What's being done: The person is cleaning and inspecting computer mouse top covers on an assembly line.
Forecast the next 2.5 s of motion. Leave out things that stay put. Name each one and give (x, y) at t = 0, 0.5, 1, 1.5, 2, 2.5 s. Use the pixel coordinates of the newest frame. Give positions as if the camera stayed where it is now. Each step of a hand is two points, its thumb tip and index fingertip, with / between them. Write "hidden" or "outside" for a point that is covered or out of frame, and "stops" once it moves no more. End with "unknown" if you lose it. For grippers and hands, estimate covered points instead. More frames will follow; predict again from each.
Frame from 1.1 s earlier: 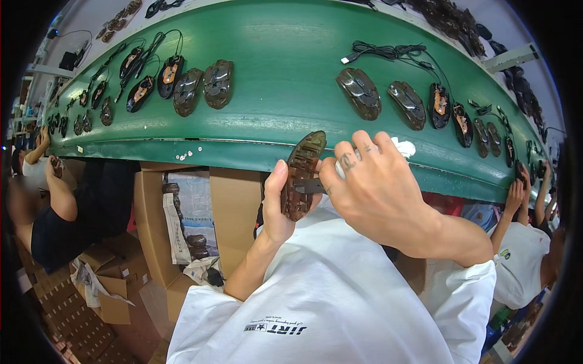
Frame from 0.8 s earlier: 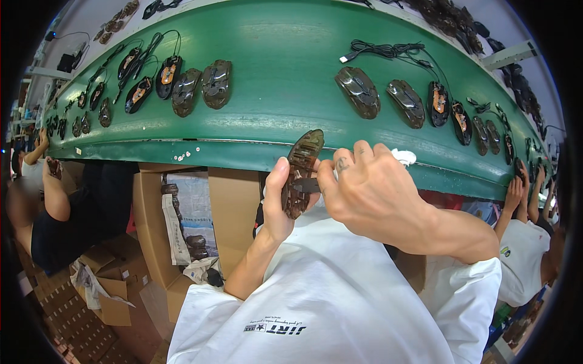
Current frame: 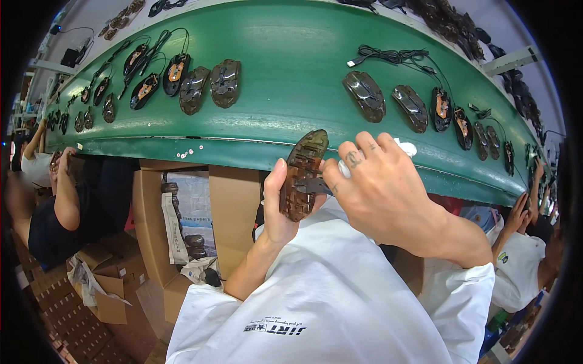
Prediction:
translucent brown mouse top cover: (302, 176) (305, 178) (302, 179) (290, 173) (287, 172) (285, 171)
blue-handled cutting pliers: (322, 187) (319, 187) (313, 190) (318, 191) (316, 187) (308, 187)
white cleaning cloth: (404, 148) (406, 141) (406, 156) (402, 157) (398, 159) (393, 156)
left hand: (272, 159)/(316, 158) (282, 161)/(319, 162) (281, 161)/(320, 168) (263, 160)/(316, 162) (253, 160)/(310, 155) (251, 161)/(303, 152)
right hand: (349, 178)/(345, 166) (352, 177)/(352, 169) (345, 183)/(348, 172) (335, 196)/(332, 179) (331, 179)/(330, 165) (326, 175)/(326, 164)

